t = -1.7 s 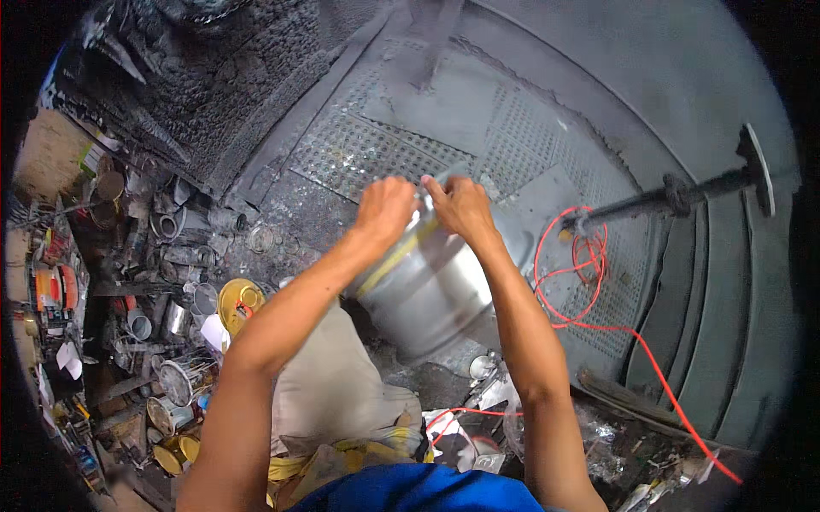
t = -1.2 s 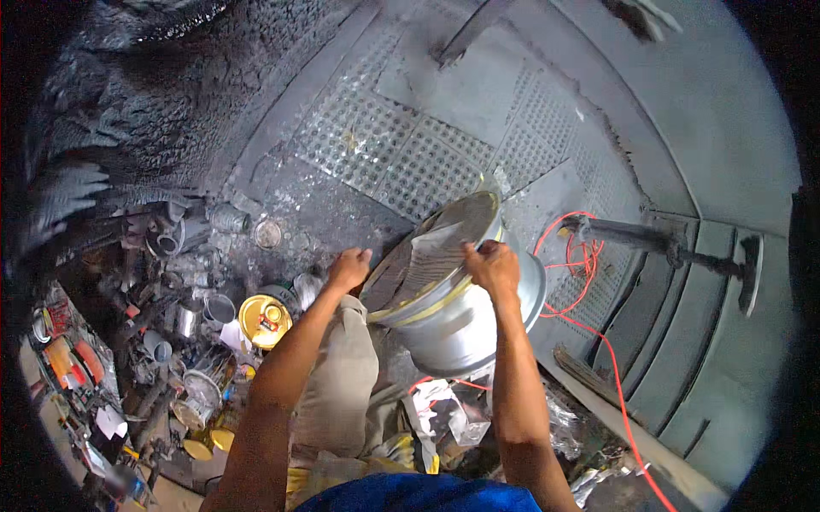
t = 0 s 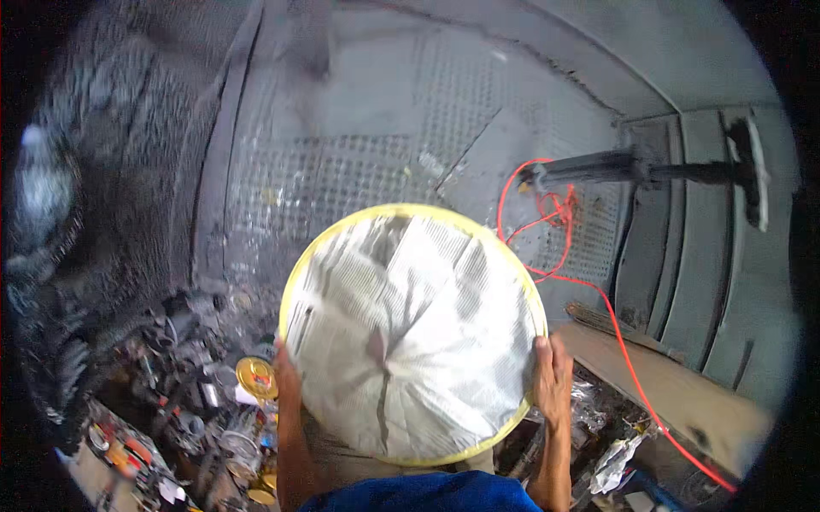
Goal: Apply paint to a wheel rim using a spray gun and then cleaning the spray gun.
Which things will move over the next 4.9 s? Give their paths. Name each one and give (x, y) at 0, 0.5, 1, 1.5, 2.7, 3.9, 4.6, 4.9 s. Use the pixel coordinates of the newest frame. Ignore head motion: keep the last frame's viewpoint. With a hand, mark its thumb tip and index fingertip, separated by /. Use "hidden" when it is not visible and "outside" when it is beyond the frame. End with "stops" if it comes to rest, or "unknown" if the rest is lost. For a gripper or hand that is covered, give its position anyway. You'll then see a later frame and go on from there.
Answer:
silver wheel rim masked with newspaper: (410, 333) (584, 386) (773, 311) (737, 390) (720, 339) (709, 322) stops
metal spray gun with paint cup: (475, 352) (475, 352) (475, 352) (475, 352) (475, 352) (475, 352) (467, 383) (469, 366)
orange air hose: (545, 274) (545, 274) (545, 274) (545, 274) (545, 274) (545, 274) (545, 274) (472, 360)
right hand: (543, 340)/(545, 359) (688, 437)/(663, 448) (718, 469)/(711, 453) (726, 466)/(719, 450) (739, 446)/(722, 433) outside (463, 385)/(475, 380) (463, 378)/(468, 373)

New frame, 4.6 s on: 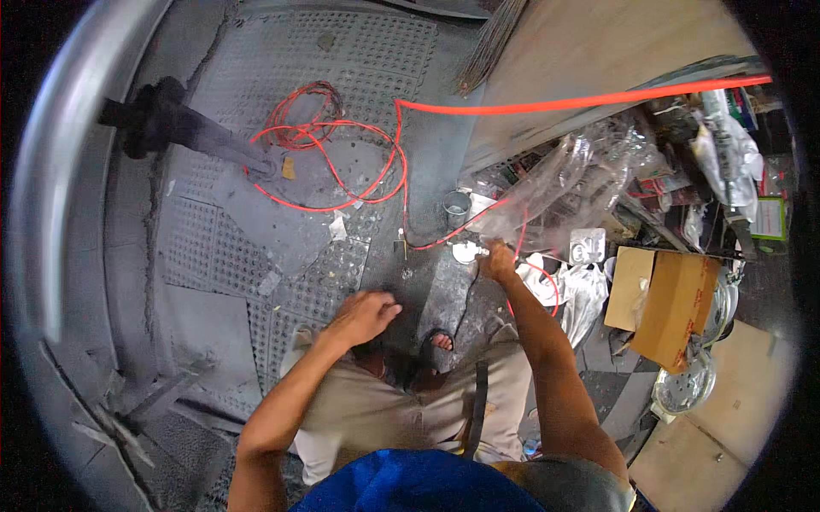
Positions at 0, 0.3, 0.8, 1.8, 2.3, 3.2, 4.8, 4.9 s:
metal spray gun with paint cup: (474, 251) (466, 237) (466, 259) (395, 220) outside hidden hidden hidden
orange air hose: (416, 246) (428, 226) (417, 164) (452, 452) (410, 488) (497, 350) (560, 450) (560, 452)
left hand: (397, 310)/(391, 307) (431, 255)/(430, 234) (424, 173)/(412, 179) (456, 442)/(454, 430) (226, 455)/(224, 445) unknown
right hand: (476, 257)/(484, 242) (476, 251)/(481, 242) (475, 265)/(471, 246) outside/(309, 490) unknown

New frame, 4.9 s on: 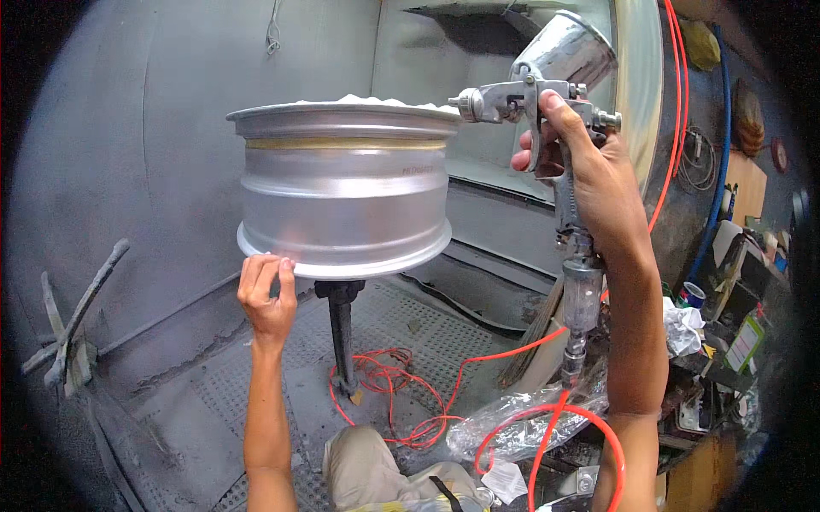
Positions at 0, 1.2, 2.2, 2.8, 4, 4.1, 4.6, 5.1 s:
metal spray gun with paint cup: (538, 102) (562, 128) (547, 118) (549, 115) (557, 159) (559, 160) (562, 161) (550, 164)
orange air hose: (551, 410) (540, 407) (535, 411) (534, 422) (490, 435) (493, 440) (505, 435) (508, 441)
left hand: (284, 262)/(284, 264) (299, 249)/(297, 255) (297, 246)/(299, 253) (396, 271)/(393, 270) (433, 273)/(423, 274) (405, 266)/(399, 270) (354, 260)/(346, 272) (439, 264)/(427, 271)
right hand: (553, 94)/(533, 129) (564, 121)/(552, 139) (549, 111)/(540, 134) (551, 106)/(541, 131) (563, 164)/(550, 179) (568, 167)/(555, 182) (568, 164)/(554, 178) (563, 168)/(544, 180)

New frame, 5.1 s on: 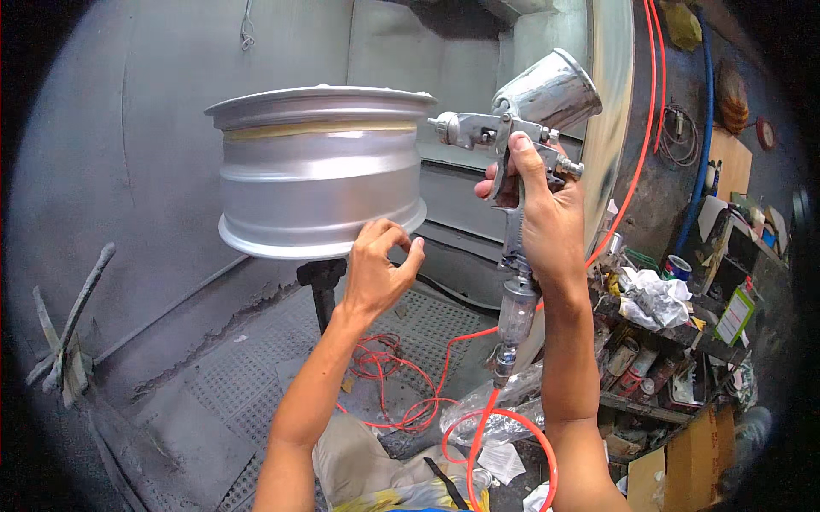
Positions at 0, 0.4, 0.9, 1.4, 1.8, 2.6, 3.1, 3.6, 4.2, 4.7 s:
metal spray gun with paint cup: (510, 133) (537, 125) (517, 116) (534, 123) (519, 114) (521, 127) (508, 127) (513, 123) (522, 133) (527, 133)
orange air hose: (487, 412) (496, 399) (492, 406) (488, 392) (490, 394) (477, 398) (468, 411) (470, 414) (444, 400) (445, 406)
left hand: (412, 242)/(402, 249) (303, 233)/(298, 247) (361, 241)/(354, 252) (438, 232)/(424, 242) (351, 220)/(347, 231) (317, 241)/(312, 251) (434, 246)/(421, 253) (342, 229)/(332, 245) (360, 233)/(345, 253) (384, 233)/(369, 252)
right hand: (523, 136)/(506, 150) (539, 125)/(529, 141) (524, 116)/(508, 130) (533, 118)/(521, 136) (520, 111)/(511, 130) (518, 129)/(510, 141) (510, 131)/(501, 145) (516, 128)/(503, 140) (519, 135)/(510, 146) (526, 133)/(518, 144)

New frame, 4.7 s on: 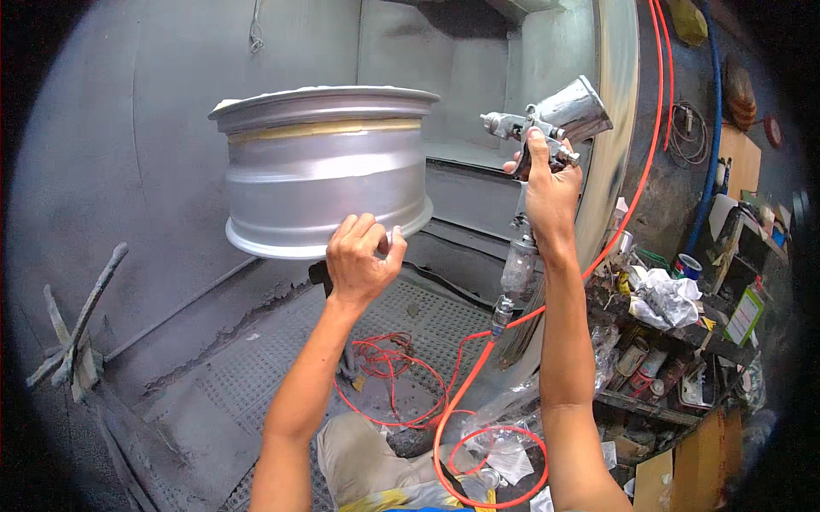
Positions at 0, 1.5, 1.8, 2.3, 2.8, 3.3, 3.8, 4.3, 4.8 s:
silver wheel rim masked with newspaper: (325, 172) (338, 168) (335, 168) (339, 168) (338, 167) (341, 165) (338, 164) (343, 155) (341, 156)
metal spray gun with paint cup: (536, 131) (526, 122) (530, 125) (553, 107) (544, 101) (541, 103) (545, 135) (535, 137) (536, 134)
orange air hose: (454, 403) (490, 421) (493, 423) (507, 421) (509, 421) (510, 417) (478, 414) stops
left hand: (395, 231)/(380, 249) (411, 231)/(400, 241) (432, 228)/(421, 237) (324, 232)/(318, 247) (441, 236)/(432, 241) (323, 214)/(321, 230) (365, 229)/(356, 241) (445, 230)/(437, 236) (344, 215)/(342, 232)
right hand: (534, 131)/(527, 142) (535, 123)/(519, 140) (541, 128)/(525, 149) (552, 100)/(542, 120) (548, 95)/(537, 116) (549, 103)/(538, 124) (544, 136)/(535, 147) (535, 139)/(526, 146) (537, 137)/(525, 143)

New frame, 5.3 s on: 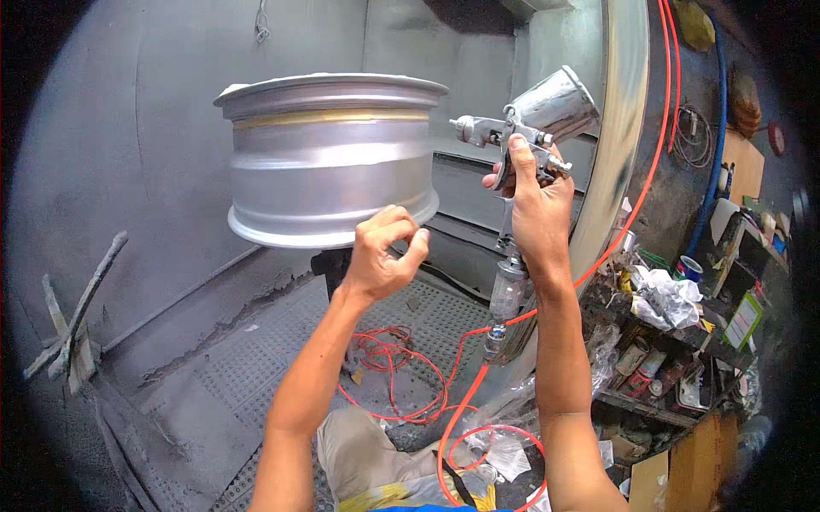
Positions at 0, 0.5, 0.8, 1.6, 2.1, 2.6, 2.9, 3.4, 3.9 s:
silver wheel rim masked with newspaper: (332, 160) (328, 159) (330, 161) (339, 155) (350, 151) (342, 155) (338, 158) (336, 159) (340, 154)
orange air hose: (457, 413) (462, 415) (447, 417) (464, 409) (475, 399) (458, 398) (456, 403) (453, 414) (463, 413)
left hand: (420, 232)/(414, 242) (299, 207)/(302, 229) (346, 223)/(345, 244) (348, 214)/(341, 229) (422, 215)/(411, 227) (432, 223)/(419, 233) (338, 223)/(331, 236) (441, 226)/(432, 233) (349, 205)/(345, 222)

